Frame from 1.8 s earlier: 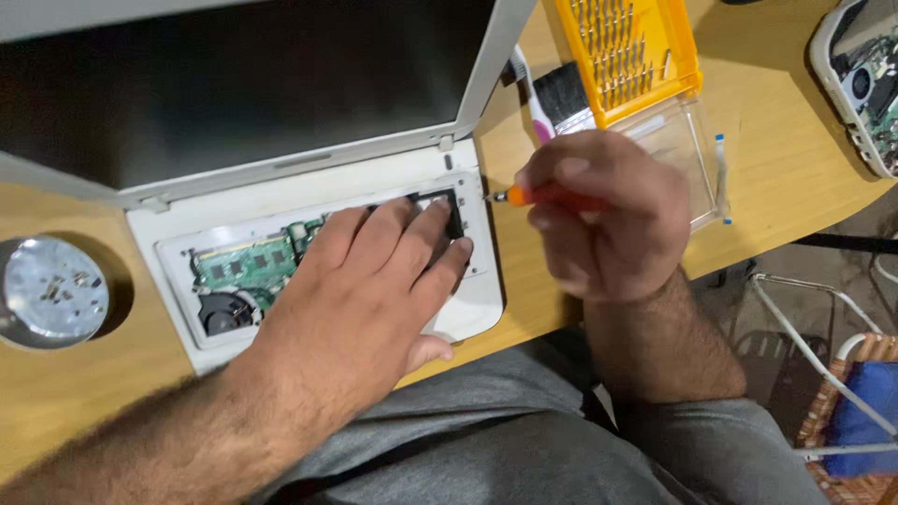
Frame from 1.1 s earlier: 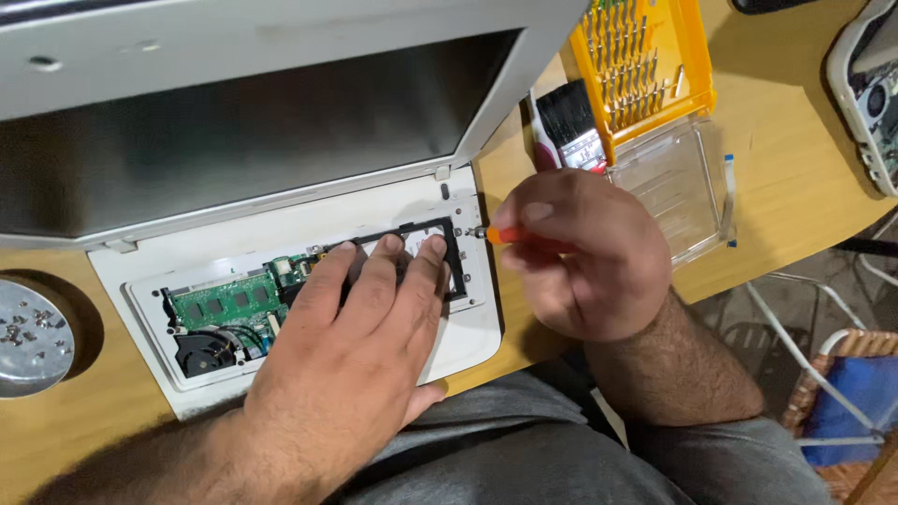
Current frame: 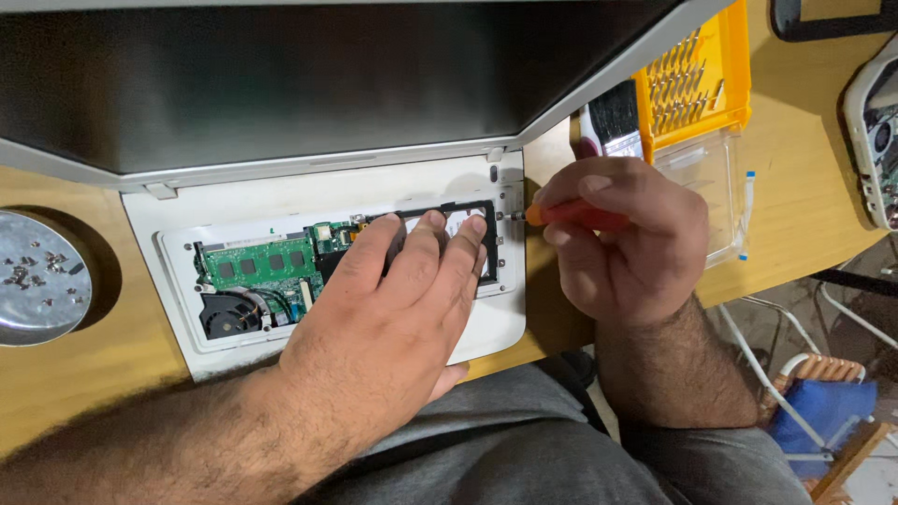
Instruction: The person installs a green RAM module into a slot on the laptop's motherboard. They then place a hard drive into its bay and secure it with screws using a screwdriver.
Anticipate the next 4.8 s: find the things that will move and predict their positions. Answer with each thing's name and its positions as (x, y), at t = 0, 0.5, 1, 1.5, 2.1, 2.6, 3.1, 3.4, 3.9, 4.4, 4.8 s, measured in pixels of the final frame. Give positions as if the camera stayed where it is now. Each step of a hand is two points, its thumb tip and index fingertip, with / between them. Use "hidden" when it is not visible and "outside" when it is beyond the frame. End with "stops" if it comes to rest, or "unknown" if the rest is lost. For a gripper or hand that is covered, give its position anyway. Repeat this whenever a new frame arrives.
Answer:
orange-red screwdriver: (564, 215) (566, 214) (573, 213) (563, 219) (561, 229) (546, 243) (553, 249) (548, 263) (567, 257) (563, 254) (554, 252)
left hand: (466, 376)/(474, 245) (465, 372)/(473, 248) (466, 377)/(472, 252) (462, 378)/(473, 253) (464, 377)/(489, 247) stops
right hand: (560, 222)/(592, 183) (564, 209)/(597, 177) (563, 213)/(596, 176) (557, 214)/(592, 186) (544, 221)/(573, 203) (555, 242)/(557, 225) (526, 285)/(576, 229) (512, 275)/(582, 273) (518, 277)/(612, 260) (572, 303)/(594, 246) (578, 253)/(587, 273)

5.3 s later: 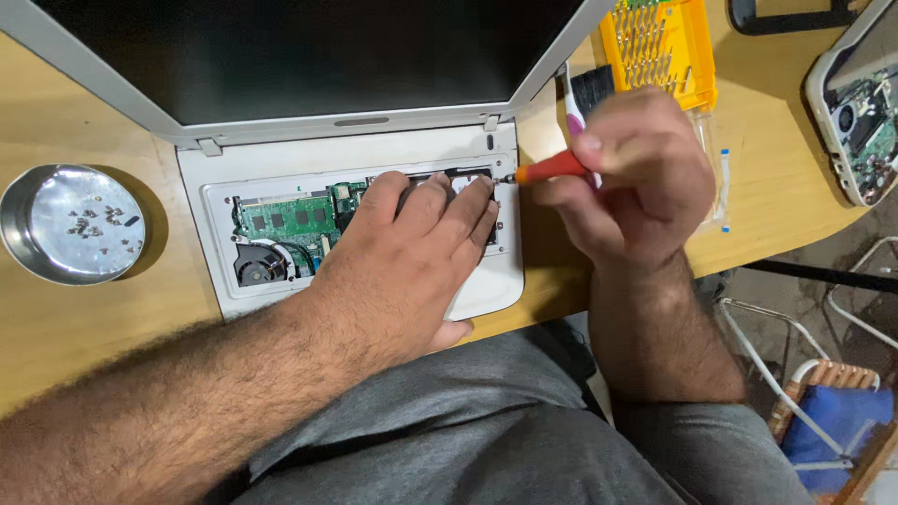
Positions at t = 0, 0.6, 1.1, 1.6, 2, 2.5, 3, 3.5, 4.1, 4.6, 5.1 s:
orange-red screwdriver: (553, 167) (553, 166) (548, 159) (534, 172) (524, 177) (547, 188) (404, 225) (395, 232) stops
left hand: (468, 330)/(489, 202) (460, 332)/(483, 209) (461, 333)/(482, 213) (464, 333)/(482, 212) (451, 349)/(467, 250) outside (31, 213)/(17, 194) (73, 225)/(80, 226) (75, 218)/(101, 230) (91, 212)/(113, 221) (78, 215)/(91, 226)
right hand: (548, 183)/(589, 162) (521, 176)/(576, 155) (532, 175)/(577, 145) (525, 173)/(556, 173) (521, 190)/(552, 183) (515, 160)/(517, 172) (407, 248)/(442, 207) (406, 260)/(408, 216) (403, 258)/(413, 210) (391, 262)/(402, 215) (392, 254)/(409, 225)

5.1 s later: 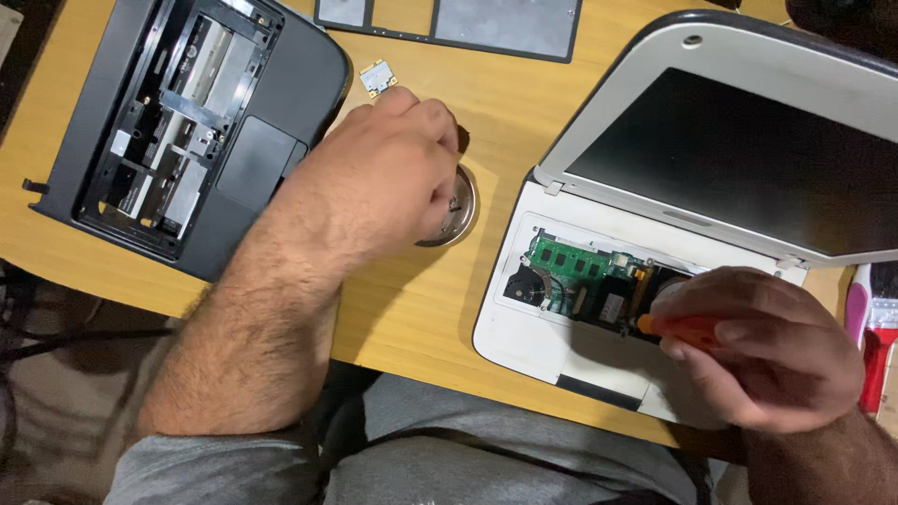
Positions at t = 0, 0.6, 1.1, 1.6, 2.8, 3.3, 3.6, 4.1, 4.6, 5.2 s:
orange-red screwdriver: (688, 330) (684, 322) (760, 360) (745, 405) (839, 386) (771, 296) (785, 306) (801, 321) stops
tiny screw: hidden hidden hidden (619, 312) (700, 302) (684, 268) hidden hidden hidden hidden
left hand: (430, 196)/(429, 205) (390, 142)/(390, 150) (569, 275)/(580, 280) (620, 303)/(617, 314) (610, 299)/(621, 282) (590, 390)/(646, 351) (581, 413)/(660, 326) (567, 406)/(614, 313) (578, 404)/(658, 325) (592, 399)/(662, 309)
right hand: (672, 343)/(726, 335) (665, 349)/(718, 314) (755, 377)/(856, 387) (720, 434)/(830, 466) (795, 364)/(880, 386) (748, 315)/(819, 287) (758, 322)/(839, 295) (761, 326)/(854, 318) (761, 330)/(845, 314) (762, 327)/(848, 310)

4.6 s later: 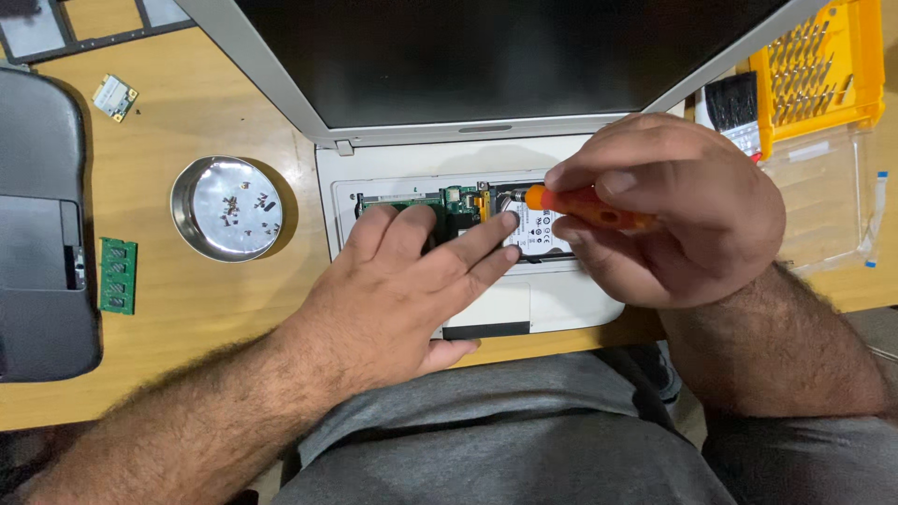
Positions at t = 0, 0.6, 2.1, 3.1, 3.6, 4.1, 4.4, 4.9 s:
orange-red screwdriver: (582, 206) (583, 202) (724, 260) (679, 259) (757, 292) (718, 305) (719, 308) (710, 313)
tiny screw: hidden hidden (644, 237) (621, 240) (622, 283) (596, 289) (593, 293) (592, 296)
left hand: (472, 353)/(509, 249) (482, 344)/(505, 231) (505, 341)/(501, 248) (503, 342)/(498, 243) (598, 326)/(576, 273) (592, 293)/(572, 295) (587, 301)/(579, 293) (587, 299)/(570, 292)
right hand: (566, 226)/(610, 185) (566, 222)/(614, 178) (712, 261)/(793, 252) (668, 257)/(707, 244) (768, 311)/(850, 285) (725, 320)/(799, 308) (723, 326)/(799, 302) (702, 338)/(784, 315)

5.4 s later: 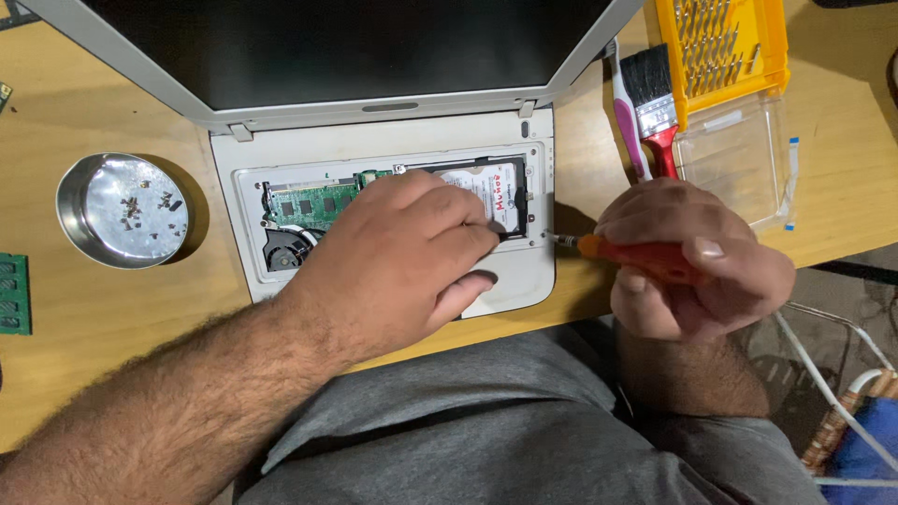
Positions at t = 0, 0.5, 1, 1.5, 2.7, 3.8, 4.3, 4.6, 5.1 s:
orange-red screwdriver: (634, 255) (599, 234) (593, 233) stops
left hand: (482, 290)/(480, 248) (478, 305)/(470, 252) stops
right hand: (624, 266)/(696, 251) (588, 233)/(631, 215) (580, 232)/(619, 215) stops

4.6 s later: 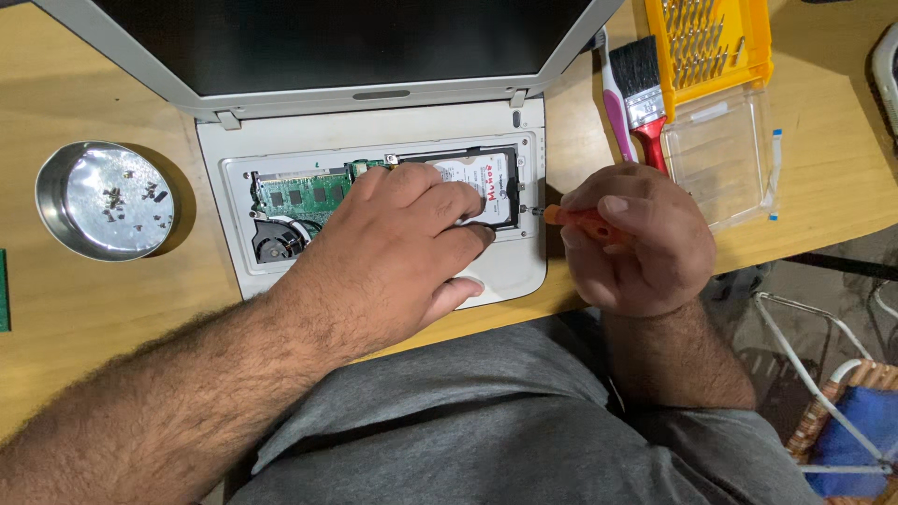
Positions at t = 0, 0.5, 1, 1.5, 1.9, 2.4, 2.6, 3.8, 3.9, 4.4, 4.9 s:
orange-red screwdriver: (584, 222) (584, 222) (581, 222) (577, 223) (568, 223) (566, 233) (565, 231) (578, 227) (578, 227) (585, 236) (577, 267)
tiny screw: (528, 209) (528, 209) (527, 210) (526, 209) (526, 209) (525, 209) (524, 210) (526, 210) (525, 210) (512, 223) hidden
left hand: (470, 295)/(472, 243) (470, 295)/(471, 243) (469, 296)/(475, 238) (471, 298)/(485, 233) (471, 299)/(486, 234) (473, 298)/(485, 235) (473, 299)/(482, 235) (469, 300)/(484, 233) (469, 300)/(483, 233) (483, 286)/(487, 230) (487, 269)/(480, 240)
right hand: (572, 217)/(608, 204) (571, 215)/(608, 204) (570, 217)/(605, 205) (563, 218)/(596, 205) (549, 220)/(591, 224) (534, 250)/(586, 239) (573, 242)/(584, 237) (568, 230)/(599, 214) (571, 226)/(600, 215) (596, 243)/(625, 223) (588, 285)/(638, 264)

